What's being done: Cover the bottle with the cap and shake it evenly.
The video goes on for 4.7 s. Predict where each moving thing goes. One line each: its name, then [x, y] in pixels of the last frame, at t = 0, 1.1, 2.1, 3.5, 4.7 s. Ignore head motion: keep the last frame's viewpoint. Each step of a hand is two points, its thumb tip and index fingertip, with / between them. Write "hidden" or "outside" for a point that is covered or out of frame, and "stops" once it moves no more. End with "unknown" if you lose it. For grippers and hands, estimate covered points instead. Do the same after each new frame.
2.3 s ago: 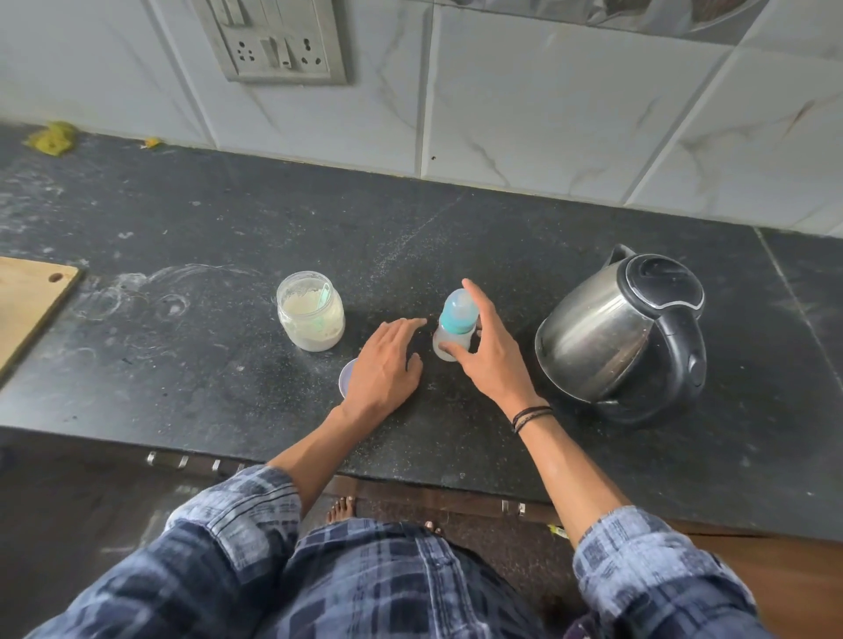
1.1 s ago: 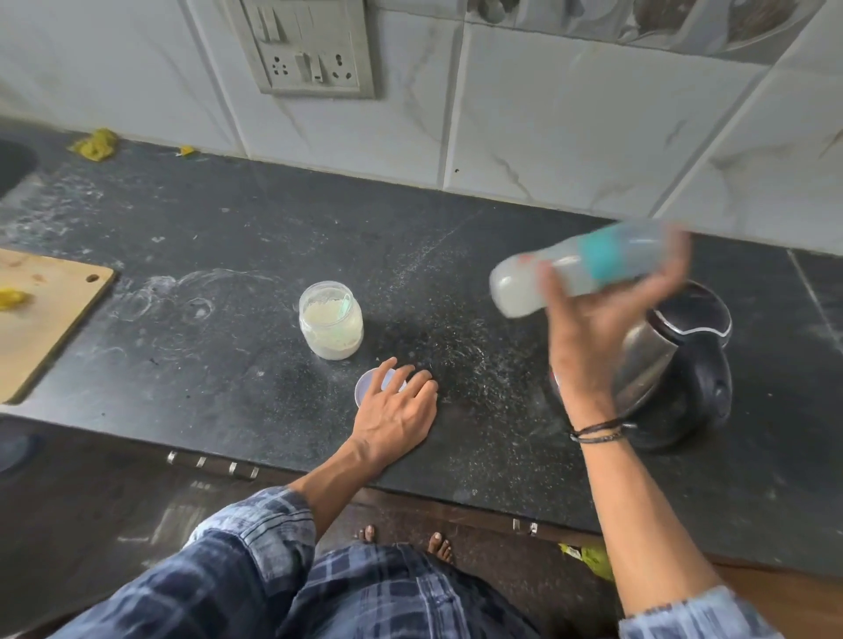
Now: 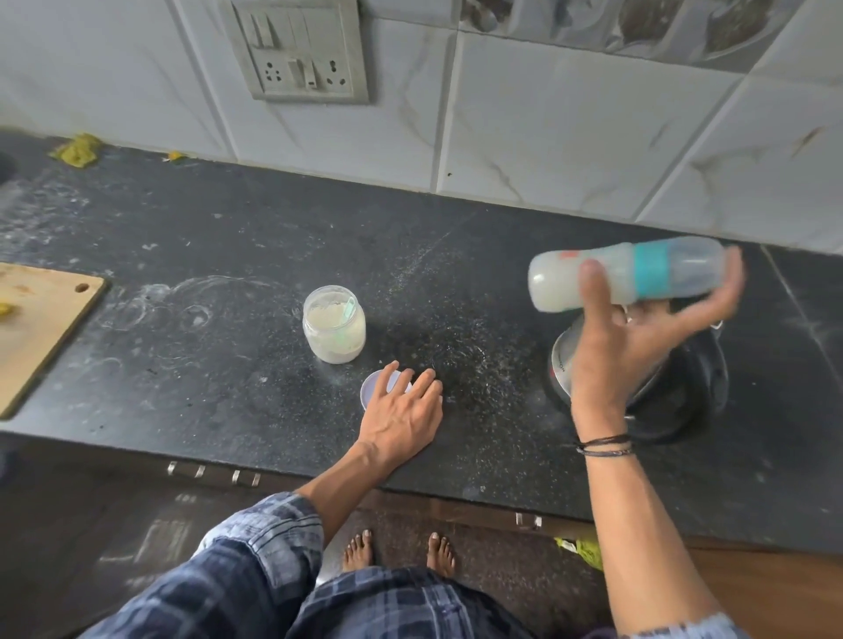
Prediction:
clear baby bottle with teal collar and cap: [627, 274] [622, 257] [652, 250] [700, 257] [631, 256]
right hand: [572, 269]/[690, 246] [594, 237]/[674, 234] [631, 233]/[713, 234] [688, 229]/[746, 251] [611, 238]/[699, 222]

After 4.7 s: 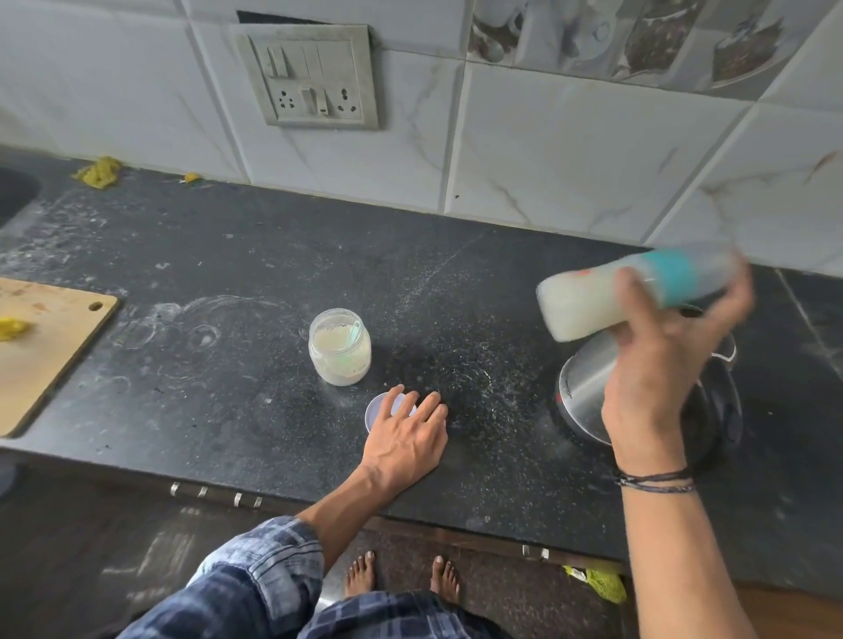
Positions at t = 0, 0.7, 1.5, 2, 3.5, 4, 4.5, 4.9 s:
clear baby bottle with teal collar and cap: [637, 289] [605, 301] [588, 303] [583, 306] [587, 305] [569, 302] [555, 305] [611, 288]
right hand: [617, 271]/[707, 256] [601, 282]/[682, 267] [578, 286]/[661, 265] [554, 288]/[640, 274] [573, 283]/[651, 271] [560, 284]/[634, 261] [553, 287]/[631, 262] [583, 272]/[677, 261]

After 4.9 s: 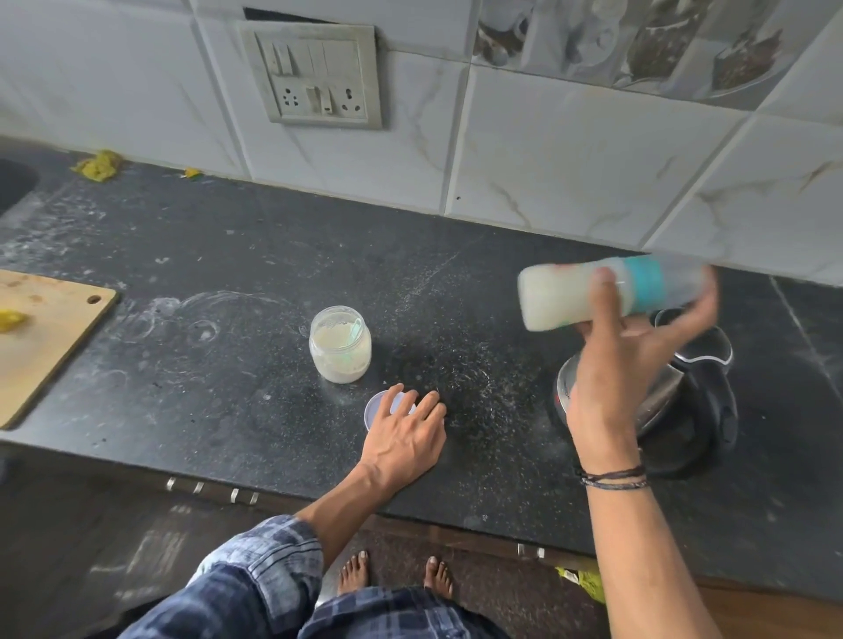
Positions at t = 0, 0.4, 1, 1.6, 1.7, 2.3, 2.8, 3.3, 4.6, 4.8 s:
clear baby bottle with teal collar and cap: [613, 290] [577, 287] [565, 302] [598, 298] [613, 295] [586, 295] [627, 291] [577, 299] [543, 301] [605, 282]
right hand: [586, 274]/[677, 265] [566, 272]/[659, 244] [560, 285]/[641, 259] [583, 276]/[659, 272] [596, 270]/[663, 275] [574, 273]/[643, 274] [605, 271]/[686, 277] [553, 283]/[634, 266] [536, 287]/[611, 248] [577, 262]/[667, 248]

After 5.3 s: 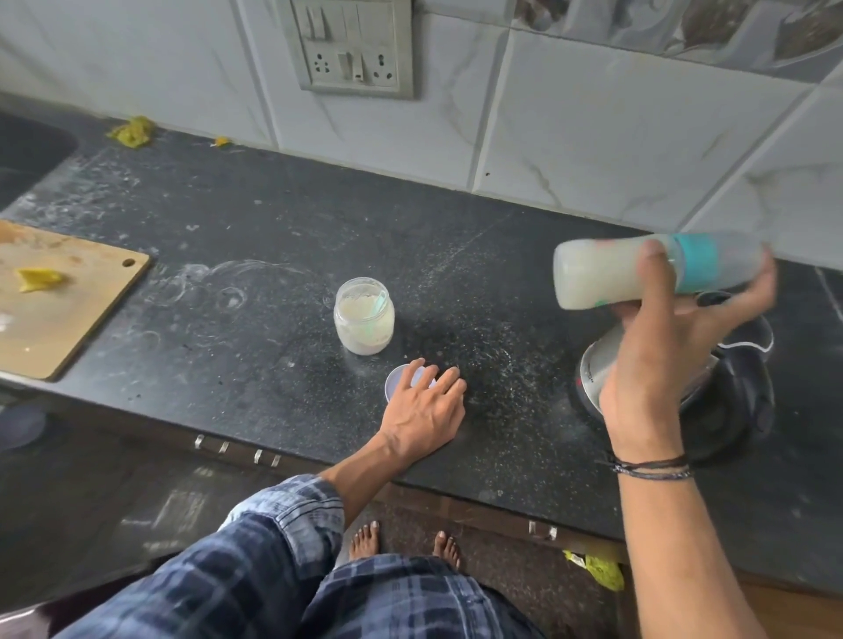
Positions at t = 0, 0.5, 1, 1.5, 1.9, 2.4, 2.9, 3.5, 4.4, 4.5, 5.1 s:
clear baby bottle with teal collar and cap: [659, 269] [667, 263] [601, 282] [576, 295] [674, 277] [613, 283] [600, 278] [549, 317] [513, 363] [512, 364] [563, 305]
right hand: [632, 245]/[729, 243] [645, 242]/[749, 229] [592, 265]/[672, 248] [579, 275]/[658, 252] [654, 255]/[735, 264] [602, 262]/[695, 247] [587, 268]/[708, 221] [521, 324]/[581, 263] [481, 381]/[533, 330] [482, 379]/[533, 333] [527, 311]/[620, 254]

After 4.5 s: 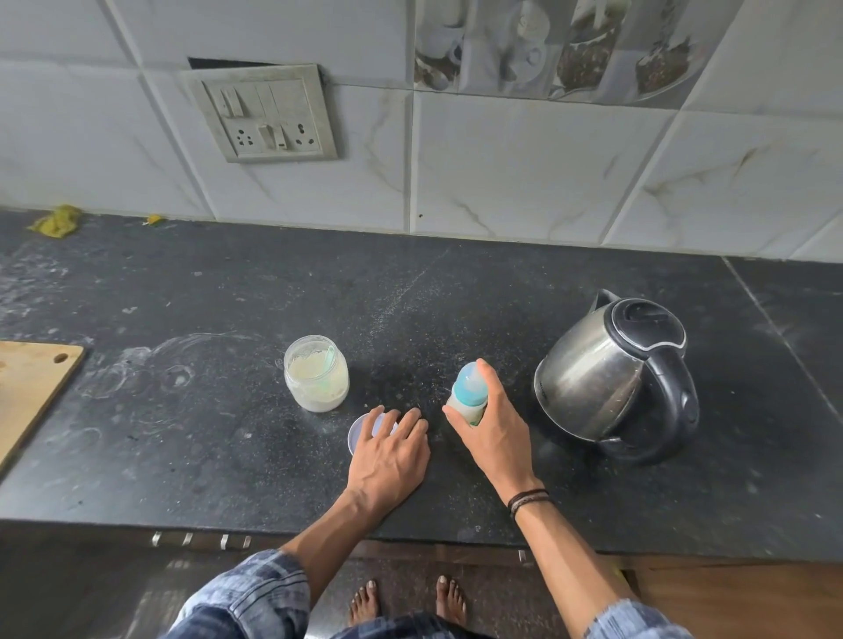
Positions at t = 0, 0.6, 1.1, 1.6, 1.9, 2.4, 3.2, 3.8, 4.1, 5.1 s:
clear baby bottle with teal collar and cap: [468, 395] [495, 336] [509, 313] [579, 302] [570, 301] [568, 304] [516, 315] [508, 315] [525, 309] [548, 301]
right hand: [443, 414]/[481, 362] [464, 347]/[535, 282] [473, 315]/[577, 254] [531, 295]/[653, 267] [525, 294]/[644, 267] [533, 291]/[648, 263] [494, 307]/[590, 262] [481, 306]/[578, 260] [500, 298]/[601, 251] [519, 283]/[622, 259]

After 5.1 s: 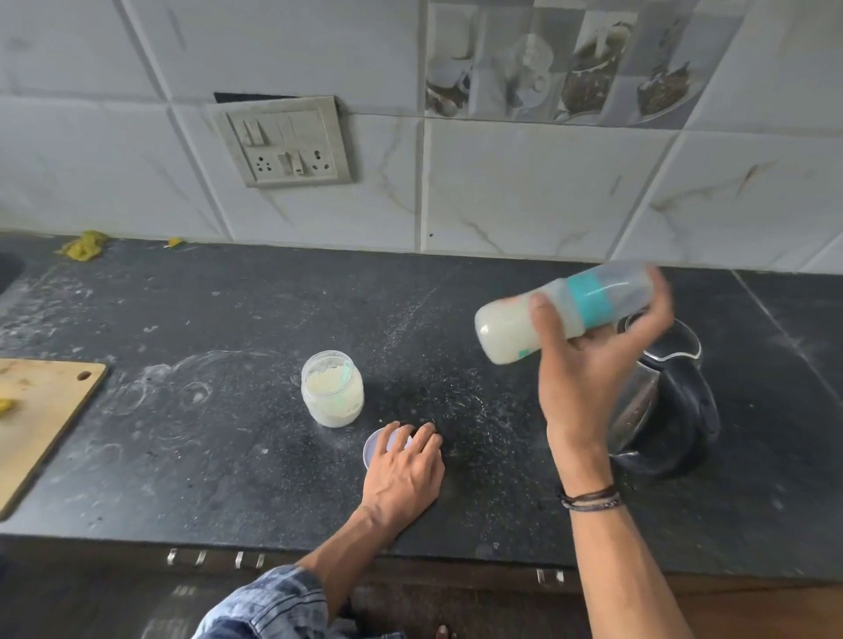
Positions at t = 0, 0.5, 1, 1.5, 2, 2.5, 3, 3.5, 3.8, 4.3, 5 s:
clear baby bottle with teal collar and cap: [564, 311] [515, 328] [605, 306] [559, 321] [530, 330] [580, 312] [537, 325] [541, 325] [544, 317] [610, 302] [610, 312]
right hand: [535, 294]/[635, 270] [497, 315]/[582, 268] [570, 287]/[676, 276] [537, 306]/[628, 267] [516, 317]/[594, 269] [556, 298]/[649, 286] [522, 310]/[601, 277] [525, 309]/[614, 273] [521, 302]/[618, 265] [578, 287]/[676, 267] [581, 299]/[679, 292]

